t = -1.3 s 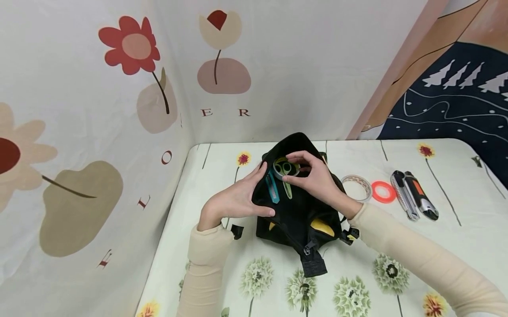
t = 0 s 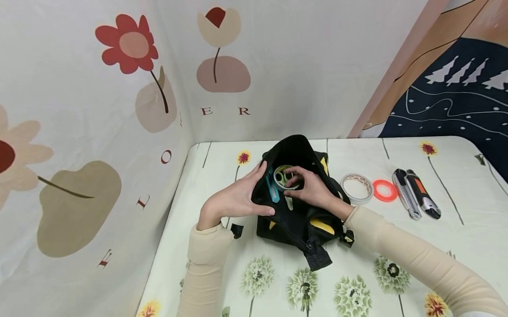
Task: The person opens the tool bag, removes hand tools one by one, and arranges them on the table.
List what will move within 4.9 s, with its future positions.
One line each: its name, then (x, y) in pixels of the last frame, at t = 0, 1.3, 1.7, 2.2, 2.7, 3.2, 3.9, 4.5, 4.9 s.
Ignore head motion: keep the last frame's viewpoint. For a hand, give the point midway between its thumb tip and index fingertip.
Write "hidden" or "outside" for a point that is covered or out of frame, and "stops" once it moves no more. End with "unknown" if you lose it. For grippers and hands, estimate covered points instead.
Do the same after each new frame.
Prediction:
white tape roll with yellow core: (287, 177) (288, 180) (288, 179) (289, 179) (293, 179) (304, 180) (337, 175) (376, 172) (405, 171)
right hand: (278, 182) (278, 180) (278, 179) (279, 178) (284, 179) (299, 180) (336, 176) (373, 174) (405, 171)

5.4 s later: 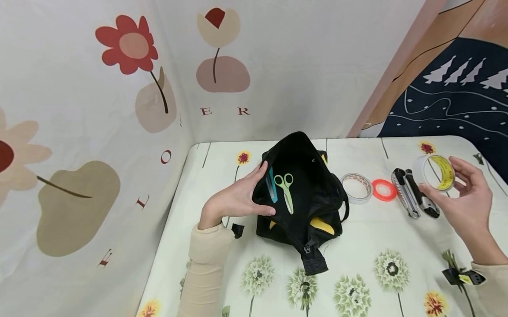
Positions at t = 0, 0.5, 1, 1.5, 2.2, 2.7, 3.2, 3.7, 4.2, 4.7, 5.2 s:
white tape roll with yellow core: (434, 173) (447, 177) (448, 181) (445, 183) (443, 186) stops
right hand: (432, 171) (447, 176) (448, 179) (445, 182) (442, 186) (444, 185) (444, 168) (415, 155) (368, 155) (319, 157) (286, 168)

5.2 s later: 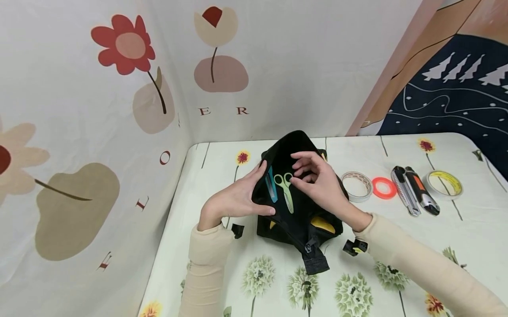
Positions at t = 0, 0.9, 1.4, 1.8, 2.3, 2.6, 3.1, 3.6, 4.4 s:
light green scissors: (286, 189) (286, 189) (286, 189) (286, 189) (285, 187) (285, 186) (286, 184) (290, 182) (331, 166)
right hand: (285, 168) (277, 182) (276, 185) (277, 188) (279, 187) (279, 186) (282, 184) (286, 181) (328, 166)

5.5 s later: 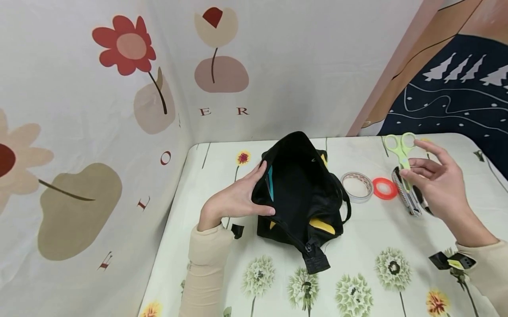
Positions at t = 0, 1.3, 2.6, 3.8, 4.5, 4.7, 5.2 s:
light green scissors: (404, 160) (464, 169) (477, 185) (472, 190) (469, 189) stops
right hand: (403, 156) (465, 166) (480, 179) (492, 188) (491, 189) (490, 186) (479, 178)

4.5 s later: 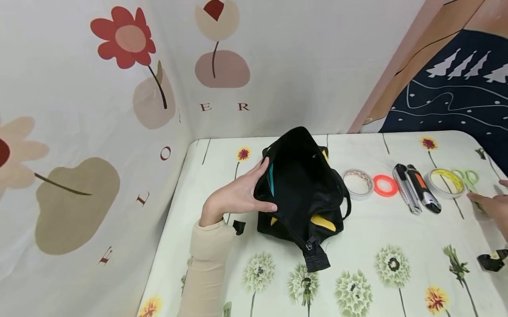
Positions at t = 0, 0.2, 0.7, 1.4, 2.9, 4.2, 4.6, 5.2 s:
right hand: (492, 187) (491, 184) (480, 176) (440, 155) (340, 159) (276, 162) (271, 168) (269, 178)

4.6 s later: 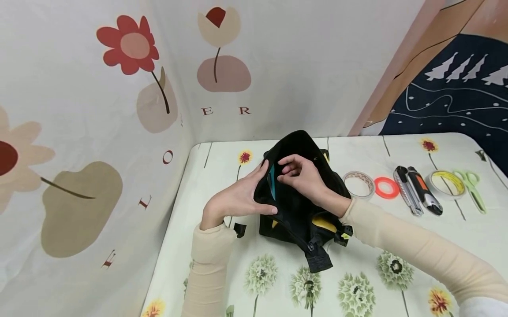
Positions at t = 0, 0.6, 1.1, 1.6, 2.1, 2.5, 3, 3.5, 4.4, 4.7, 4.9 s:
teal utility knife: (272, 183) (272, 183) (272, 183) (272, 183) (271, 182) (272, 184) (274, 182) (276, 183) (280, 184) (287, 180) (291, 181)
right hand: (272, 171) (270, 181) (267, 184) (268, 184) (267, 185) (268, 185) (271, 184) (272, 186) (274, 188) (281, 185) (287, 188)

